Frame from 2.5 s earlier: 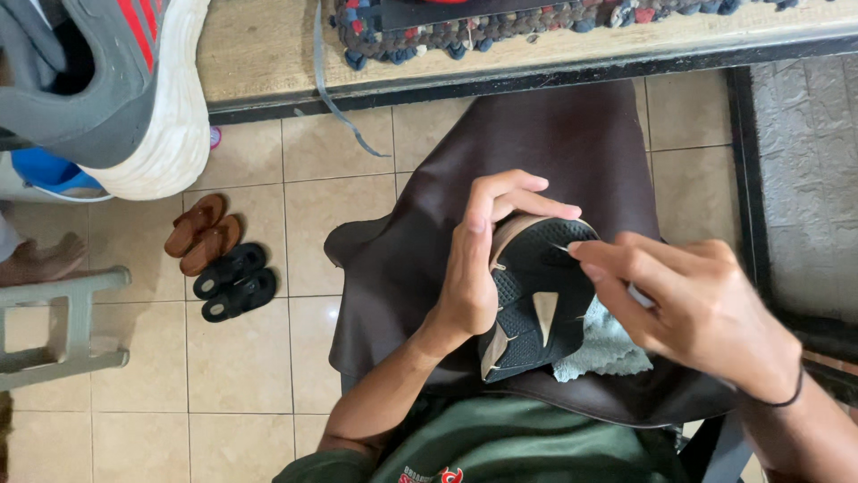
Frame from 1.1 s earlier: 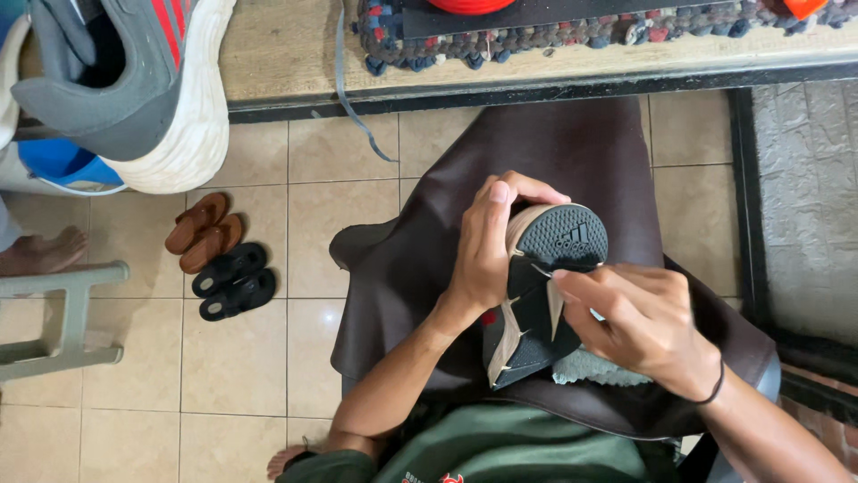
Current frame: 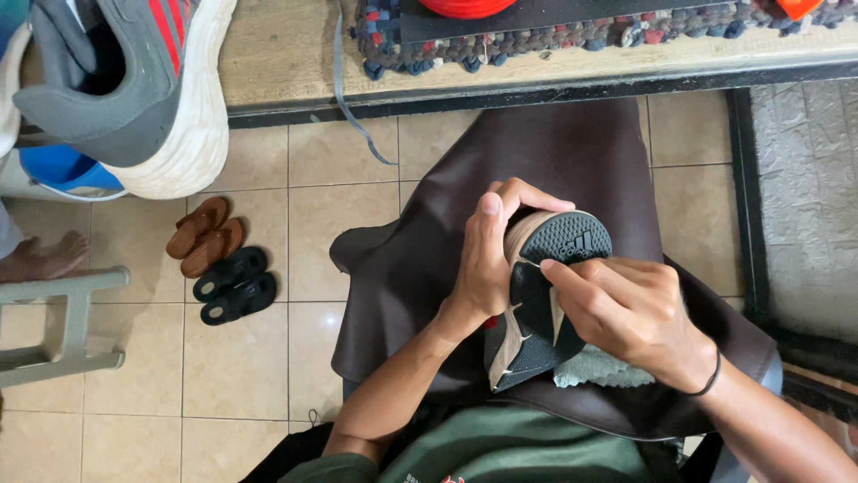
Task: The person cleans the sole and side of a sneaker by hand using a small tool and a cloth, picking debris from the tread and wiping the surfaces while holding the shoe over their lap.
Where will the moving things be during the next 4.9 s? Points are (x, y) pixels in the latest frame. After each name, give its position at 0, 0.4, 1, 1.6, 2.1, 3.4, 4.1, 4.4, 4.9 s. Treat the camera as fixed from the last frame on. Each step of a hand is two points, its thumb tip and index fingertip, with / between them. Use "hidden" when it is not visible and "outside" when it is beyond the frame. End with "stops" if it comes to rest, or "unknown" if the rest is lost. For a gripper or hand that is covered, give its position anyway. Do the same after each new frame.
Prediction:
grey sneaker with red stripes and black sole: (539, 295) (540, 294) (546, 290) (550, 292) (541, 291) (547, 291) (530, 289) (517, 284) (532, 290)
small curved metal picking tool: (539, 266) (542, 265) (599, 247) (576, 268) (531, 265) (664, 221) (526, 276) (590, 298) (537, 288)
left hand: (486, 197)/(569, 211) (479, 193)/(551, 208) (494, 210)/(555, 194) (491, 204)/(528, 213) (489, 201)/(526, 208) (492, 188)/(542, 203) (505, 172)/(558, 168) (487, 188)/(549, 188) (518, 183)/(570, 181)
right hand: (571, 273)/(542, 267) (569, 284)/(556, 270) (595, 258)/(595, 240) (596, 278)/(591, 265) (555, 276)/(543, 267) (664, 228)/(671, 218) (549, 290)/(531, 282) (587, 307)/(576, 293) (548, 291)/(542, 293)

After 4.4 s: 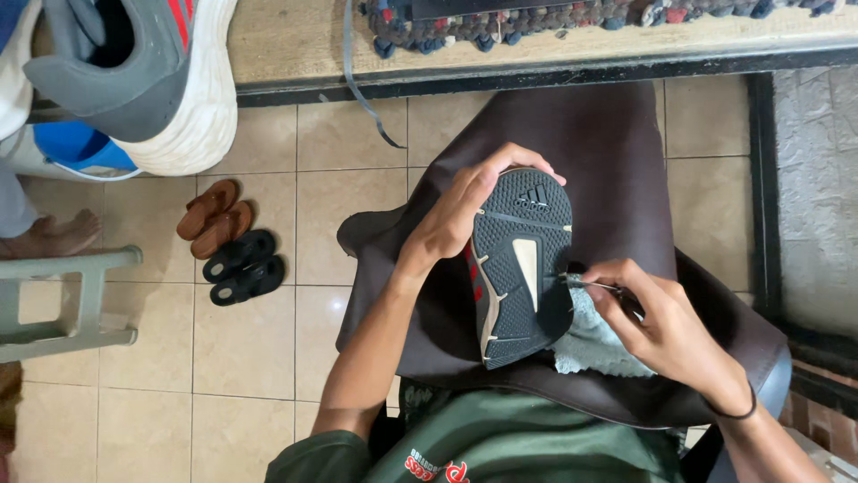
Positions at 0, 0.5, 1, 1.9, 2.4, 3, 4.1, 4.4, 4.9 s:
grey sneaker with red stripes and black sole: (521, 267) (536, 274) (535, 272) (542, 272) (542, 271) (542, 271) (487, 251) (420, 237) (501, 235)
pale grey-green cloth: (597, 342) (597, 342) (597, 342) (597, 342) (597, 342) (597, 342) (597, 342) (579, 338) (618, 318)
small curved metal picking tool: (595, 284) (542, 273) (560, 265) (561, 268) (559, 270) (555, 270) (648, 243) hidden hidden
left hand: (494, 168)/(557, 171) (525, 165)/(579, 165) (524, 164)/(576, 163) (524, 170)/(580, 166) (522, 173)/(579, 170) (526, 173)/(582, 169) (353, 147)/(480, 143) (192, 98)/(372, 69) (372, 122)/(549, 118)
right hand: (592, 294)/(581, 280) (553, 277)/(546, 278) (571, 265)/(567, 270) (582, 264)/(580, 270) (575, 270)/(570, 275) (567, 279)/(558, 277) (640, 256)/(646, 250) (572, 353)/(576, 318) (632, 348)/(633, 296)

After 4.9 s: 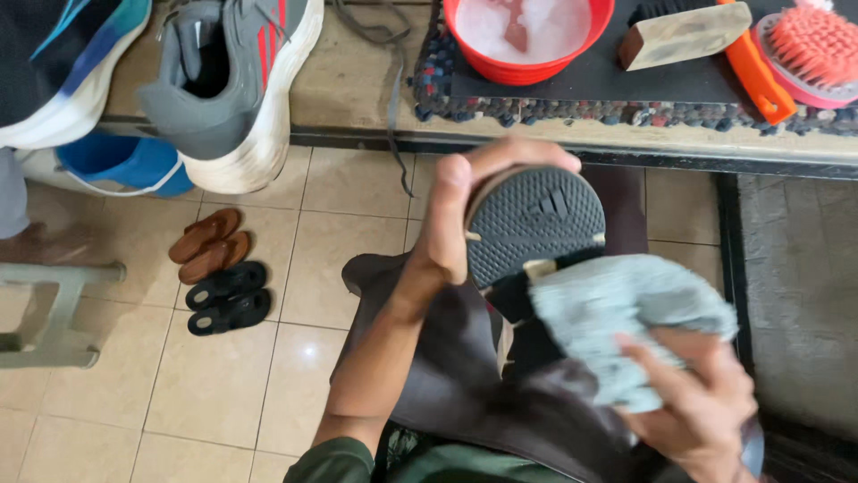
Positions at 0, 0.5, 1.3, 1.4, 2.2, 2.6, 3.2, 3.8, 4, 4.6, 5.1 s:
grey sneaker with red stripes and black sole: (532, 262) (531, 318) (526, 307) (522, 304) (502, 230) (476, 200) (412, 220) (417, 192) (419, 181) (437, 184) (447, 186)
pale grey-green cloth: (627, 319) (603, 230) (592, 357) (584, 358) (559, 209) (487, 339) (537, 366) (587, 402) (644, 390) (673, 238) (556, 376)
left hand: (452, 164)/(572, 180) (504, 240)/(548, 245) (509, 261)/(530, 223) (506, 254)/(530, 223) (421, 146)/(474, 101) (360, 147)/(402, 66) (307, 161)/(363, 89) (215, 155)/(242, 93) (203, 156)/(232, 112) (262, 187)/(258, 146) (269, 194)/(254, 150)
right hand: (623, 392)/(624, 344) (607, 271)/(598, 236) (569, 395)/(564, 375) (569, 392)/(559, 372) (558, 239)/(564, 240) (486, 381)/(474, 356) (534, 410)/(536, 348) (583, 408)/(587, 398) (688, 397)/(672, 378) (659, 285)/(677, 267) (537, 406)/(538, 368)

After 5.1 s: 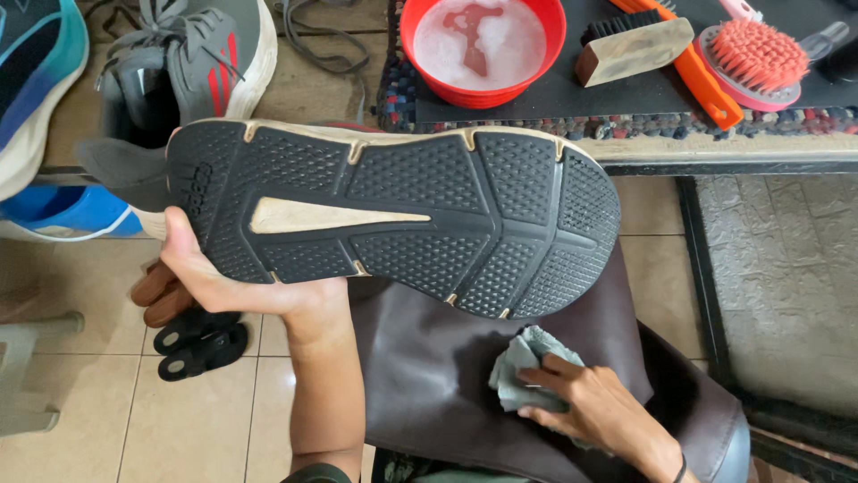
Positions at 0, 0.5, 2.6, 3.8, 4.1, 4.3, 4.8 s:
grey sneaker with red stripes and black sole: (395, 215) (530, 247) (529, 315) (437, 250) (422, 242) (424, 243) (418, 268)
left hand: (202, 258)/(177, 212) (322, 264)/(325, 220) (515, 220)/(557, 233) (274, 216)/(322, 142) (223, 195)/(270, 131) (230, 183)/(278, 124) (273, 195)/(320, 144)
right hand: (522, 411)/(516, 372) (710, 304)/(632, 272) (808, 151)/(791, 99) (630, 336)/(609, 263) (588, 343)/(579, 288) (589, 340)/(574, 288) (602, 321)/(502, 297)

